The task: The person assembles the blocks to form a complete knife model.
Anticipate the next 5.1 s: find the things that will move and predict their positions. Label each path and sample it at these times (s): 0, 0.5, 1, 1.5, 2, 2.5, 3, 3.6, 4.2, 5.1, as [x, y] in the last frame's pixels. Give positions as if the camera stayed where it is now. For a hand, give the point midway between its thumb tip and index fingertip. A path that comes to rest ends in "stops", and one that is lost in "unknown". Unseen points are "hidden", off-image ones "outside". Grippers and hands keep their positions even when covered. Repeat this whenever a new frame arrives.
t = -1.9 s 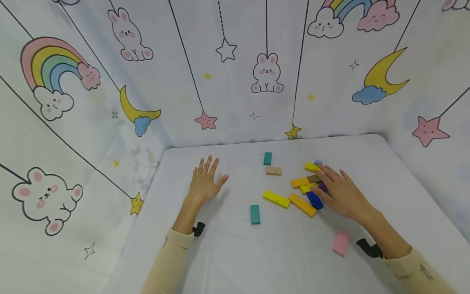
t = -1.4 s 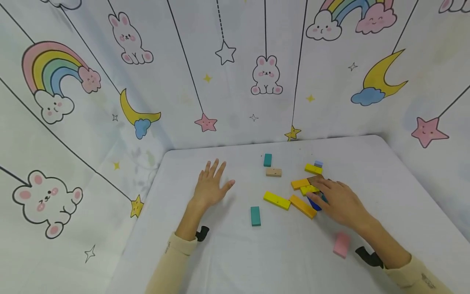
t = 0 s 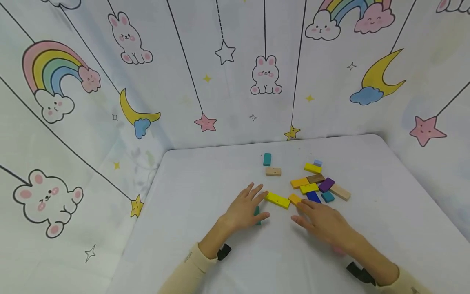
long yellow block: [277, 200] [277, 200] [277, 200] [267, 198] [262, 197] [254, 196] [249, 194] [243, 187] [239, 181] [237, 176]
long orange block: [299, 203] [299, 203] [297, 202] [294, 200] [291, 199] [284, 199] [280, 196] [274, 190] [267, 183] [260, 177]
left hand: [270, 204] [283, 218] [280, 219] [271, 216] [268, 212] [261, 209] [256, 207] [250, 198] [246, 190] [243, 184]
right hand: [296, 212] [295, 214] [293, 214] [291, 216] [286, 220] [281, 219] [278, 215] [270, 207] [264, 195] [257, 188]

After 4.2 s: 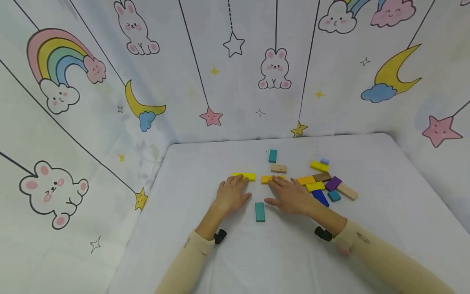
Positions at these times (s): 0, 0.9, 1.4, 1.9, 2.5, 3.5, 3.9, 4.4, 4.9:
long yellow block: [244, 177] [242, 172] [240, 169] stops
long orange block: [272, 180] [266, 173] [262, 170] [259, 167] hidden [260, 166] stops
left hand: [250, 187] [248, 180] [247, 177] [246, 175] [246, 175] [247, 173] [254, 172] [257, 175] unknown
right hand: [269, 192] [262, 184] [258, 181] [255, 177] unknown

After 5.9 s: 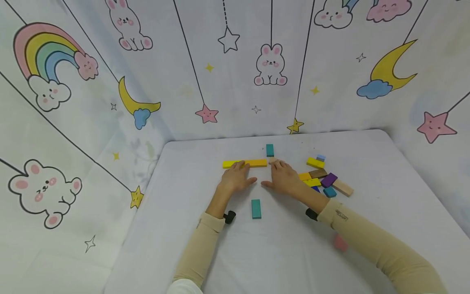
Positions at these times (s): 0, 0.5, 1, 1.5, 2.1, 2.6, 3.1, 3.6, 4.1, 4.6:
right hand: [269, 174] [270, 176] [271, 175] [270, 174] [270, 172] [271, 171] [271, 171] [271, 164] [270, 152] [272, 151]

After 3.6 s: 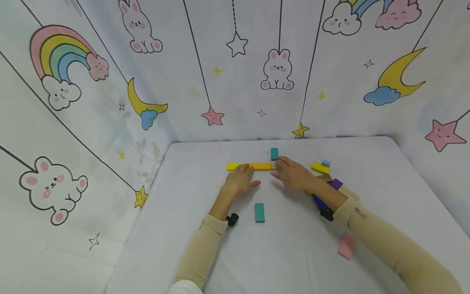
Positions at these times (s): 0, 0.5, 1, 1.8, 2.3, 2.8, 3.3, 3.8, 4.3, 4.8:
teal block: [275, 154] [274, 153] [277, 153] [287, 154] [290, 156] [293, 159] [294, 163] stops
right hand: [275, 168] [275, 156] [277, 155] [287, 158] [292, 161] [294, 165] [294, 169] [293, 171] stops

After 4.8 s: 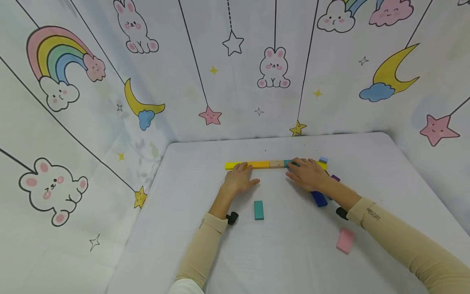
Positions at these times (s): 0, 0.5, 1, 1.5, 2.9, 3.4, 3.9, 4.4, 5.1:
short yellow block: [322, 165] [322, 165] [322, 165] [316, 164] [316, 163] [313, 163] [311, 162] stops
right hand: [289, 169] [291, 168] [311, 167] [317, 172] [310, 172] stops

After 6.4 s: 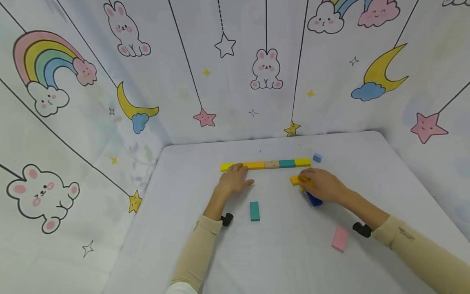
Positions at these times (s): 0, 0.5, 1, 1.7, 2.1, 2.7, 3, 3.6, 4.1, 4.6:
short orange block: [299, 180] [298, 180] [293, 179] [285, 178] [280, 177] [273, 176] [270, 175] [267, 173] [265, 172] [262, 172]
right hand: [302, 182] [302, 188] [297, 189] [287, 190] [282, 189] [275, 186] [273, 186] [268, 184] unknown

